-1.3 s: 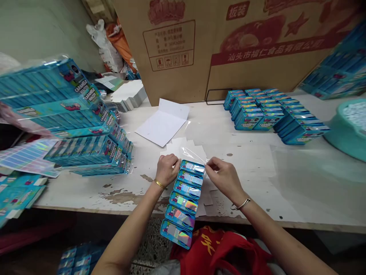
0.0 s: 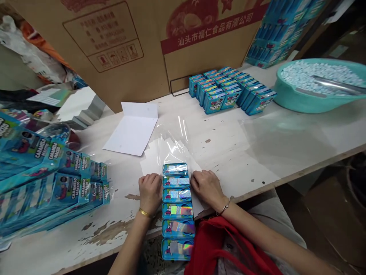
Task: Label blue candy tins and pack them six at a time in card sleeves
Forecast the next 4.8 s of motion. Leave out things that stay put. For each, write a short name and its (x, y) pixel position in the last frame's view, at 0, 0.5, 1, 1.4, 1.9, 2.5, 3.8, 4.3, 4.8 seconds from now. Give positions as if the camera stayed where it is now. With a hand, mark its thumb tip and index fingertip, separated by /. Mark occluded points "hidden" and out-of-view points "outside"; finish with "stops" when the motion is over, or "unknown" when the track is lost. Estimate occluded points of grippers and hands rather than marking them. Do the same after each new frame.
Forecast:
card tray of six blue candy tins: (177, 210) (176, 219) (175, 214) (187, 177) (188, 176) (190, 176) (192, 190) outside outside
clear plastic wrapping bag: (174, 159) (174, 195) (173, 212) (184, 176) (187, 175) (191, 174) (191, 189) outside outside
left hand: (161, 180)/(163, 184) (161, 213)/(163, 219) (194, 252)/(197, 257) (155, 194)/(142, 188) (152, 189)/(151, 195) (155, 183)/(155, 186) (150, 199)/(147, 206) unknown
right hand: (194, 176)/(195, 183) (196, 204)/(199, 210) (205, 208)/(216, 219) (221, 169)/(230, 175) (226, 171)/(231, 182) (230, 175)/(235, 186) (235, 180)/(234, 179) unknown

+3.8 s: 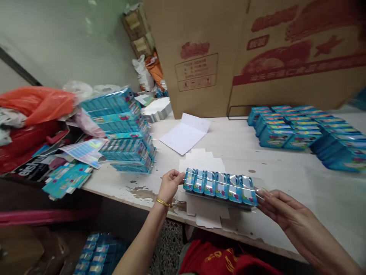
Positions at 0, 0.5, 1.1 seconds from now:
card tray of six blue candy tins: (219, 188) (113, 151) (105, 143)
clear plastic wrapping bag: (219, 186) (109, 150) (105, 142)
left hand: (188, 172)/(182, 178) (76, 132)/(73, 138) unknown
right hand: (265, 195)/(266, 200) (128, 135)/(142, 141) (133, 128)/(141, 133)

